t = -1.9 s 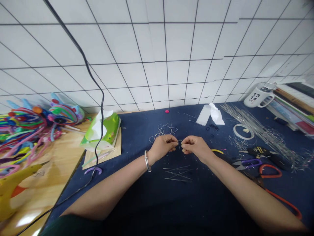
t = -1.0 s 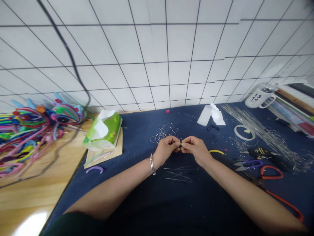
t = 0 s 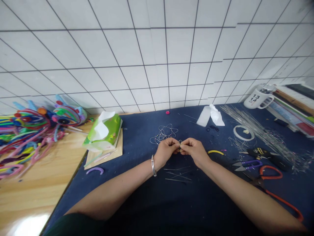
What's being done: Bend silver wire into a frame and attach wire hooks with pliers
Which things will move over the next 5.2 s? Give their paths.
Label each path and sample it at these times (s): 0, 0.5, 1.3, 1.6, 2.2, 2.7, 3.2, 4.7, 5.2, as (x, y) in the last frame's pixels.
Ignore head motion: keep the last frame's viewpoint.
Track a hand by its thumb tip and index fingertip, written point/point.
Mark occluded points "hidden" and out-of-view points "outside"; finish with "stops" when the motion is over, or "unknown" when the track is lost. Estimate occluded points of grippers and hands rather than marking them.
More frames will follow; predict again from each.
short silver wire: (177, 169) (177, 169) (177, 169) (177, 169) (180, 170) (182, 165) (180, 155) (179, 144) (180, 144)
left hand: (179, 145)/(180, 145) (180, 144)/(180, 145) (179, 145)/(178, 145) (175, 147)/(178, 146) (178, 167)/(179, 169) (177, 165)/(176, 167) (173, 156)/(173, 159) (179, 145)/(179, 145) (180, 145)/(179, 145)
right hand: (182, 145)/(183, 146) (182, 145)/(183, 146) (184, 146)/(184, 143) (185, 146)/(184, 142) (188, 169)/(189, 169) (191, 165)/(190, 166) (189, 155)/(188, 157) (183, 145)/(182, 145) (183, 146)/(182, 146)

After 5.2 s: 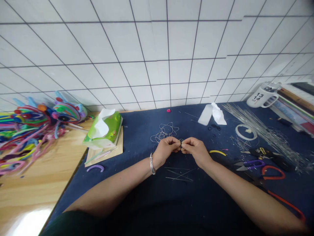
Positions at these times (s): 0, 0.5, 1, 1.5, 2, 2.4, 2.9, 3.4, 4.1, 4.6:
short silver wire: hidden hidden hidden (178, 169) (181, 169) (179, 158) (179, 155) (179, 154) (179, 146) (181, 143)
left hand: (181, 144)/(180, 144) (181, 144)/(181, 144) (181, 144)/(181, 144) (179, 144)/(180, 145) (176, 168)/(173, 168) (173, 159)/(172, 159) (172, 155)/(173, 157) (170, 154)/(172, 156) (173, 146)/(177, 147) (178, 147)/(179, 147)
right hand: (184, 145)/(184, 145) (184, 145)/(184, 145) (184, 145)/(184, 145) (185, 145)/(185, 144) (188, 144)/(186, 145) (183, 158)/(180, 160) (183, 155)/(181, 157) (185, 155)/(185, 157) (186, 149)/(184, 150) (184, 147)/(184, 147)

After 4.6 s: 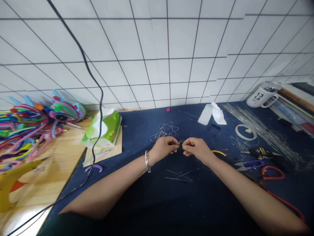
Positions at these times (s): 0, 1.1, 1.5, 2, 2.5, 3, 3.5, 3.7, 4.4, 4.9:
short silver wire: hidden hidden hidden (185, 174) (181, 169) (177, 172) (181, 164) (180, 156) (181, 148) (180, 145)
left hand: (178, 147)/(179, 147) (181, 147)/(181, 146) (180, 145)/(180, 144) (174, 170)/(173, 168) (170, 166)/(170, 169) (164, 169)/(164, 175) (177, 164)/(175, 166) (173, 155)/(173, 159) (175, 148)/(173, 151) (171, 144)/(174, 146)
right hand: (184, 147)/(184, 147) (184, 145)/(183, 146) (185, 144)/(185, 145) (189, 142)/(187, 139) (184, 155)/(182, 157) (188, 172)/(188, 172) (188, 164)/(188, 165) (186, 157)/(186, 158) (190, 150)/(190, 152) (188, 148)/(185, 149)

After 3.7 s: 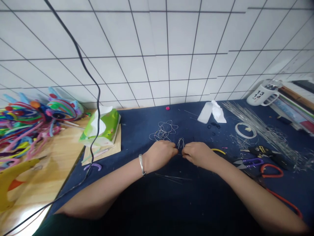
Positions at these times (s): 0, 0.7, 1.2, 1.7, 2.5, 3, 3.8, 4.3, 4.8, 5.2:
short silver wire: (180, 154) (181, 147) (179, 144) (179, 140) (181, 140) (181, 140) (181, 141) (182, 142) hidden hidden
short silver wire: hidden hidden hidden hidden hidden hidden (177, 178) (181, 178) (180, 177) (179, 168)
left hand: (173, 153)/(172, 157) (174, 147)/(173, 150) (170, 142)/(173, 145) (173, 142)/(177, 141) (179, 143)/(179, 143) (181, 143)/(180, 144) (180, 144)/(180, 142) (176, 175)/(173, 174) (173, 172)/(171, 174) (175, 167)/(173, 167)
right hand: (186, 156)/(185, 157) (189, 148)/(189, 150) (187, 146)/(185, 147) (186, 145)/(185, 144) (184, 143)/(184, 143) (185, 142)/(184, 143) (185, 143)/(185, 141) (187, 144)/(186, 145) (183, 158)/(182, 159) (187, 171)/(184, 170)

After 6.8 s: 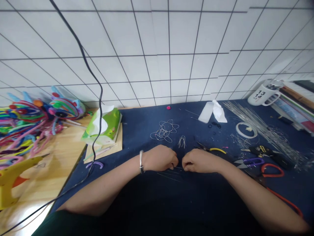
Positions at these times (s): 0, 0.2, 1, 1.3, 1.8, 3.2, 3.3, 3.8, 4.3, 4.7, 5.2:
short silver wire: (180, 167) (181, 159) (183, 149) (182, 145) (181, 140) (182, 139) (182, 139) (182, 140) (182, 140) (188, 135) (183, 140)
left hand: (174, 166)/(173, 169) (174, 155)/(173, 160) (176, 149)/(175, 152) (173, 144)/(174, 147) (177, 140)/(179, 141) (182, 143)/(181, 143) (182, 143)/(181, 143) (182, 143)/(181, 144) (182, 144)/(181, 144) (178, 138)/(179, 140) (177, 139)/(178, 138)
right hand: (187, 169)/(187, 172) (188, 161)/(188, 162) (190, 149)/(190, 151) (190, 147)/(188, 148) (186, 145)/(185, 144) (185, 142)/(186, 143) (185, 142)/(186, 143) (185, 142)/(185, 143) (185, 143)/(185, 143) (191, 136)/(192, 136) (186, 141)/(187, 139)

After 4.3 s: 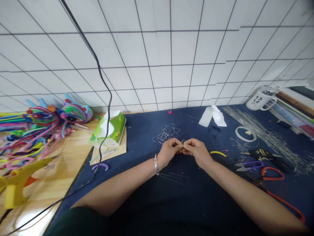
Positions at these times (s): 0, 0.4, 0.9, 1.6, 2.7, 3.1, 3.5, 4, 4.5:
yellow-handled pliers: (216, 153) (216, 153) (216, 153) (206, 153) (211, 162) (211, 158) (210, 150) (210, 150) (208, 153)
short silver wire: (183, 142) (189, 137) (184, 143) (184, 143) (185, 145) (186, 144) (186, 144) (188, 145) (191, 147)
left hand: (183, 146)/(182, 147) (179, 140)/(180, 142) (178, 141)/(179, 141) (182, 146)/(181, 146) (184, 146)/(183, 147) (182, 143)/(186, 141) (186, 144)/(185, 145) (188, 145)/(188, 146) (190, 148)/(189, 149)
right hand: (186, 145)/(185, 146) (192, 138)/(192, 138) (187, 143)/(187, 142) (205, 162)/(205, 149) (215, 171)/(213, 161) (215, 165)/(212, 159) (209, 155)/(208, 153) (207, 155)/(205, 152) (204, 157)/(203, 156)

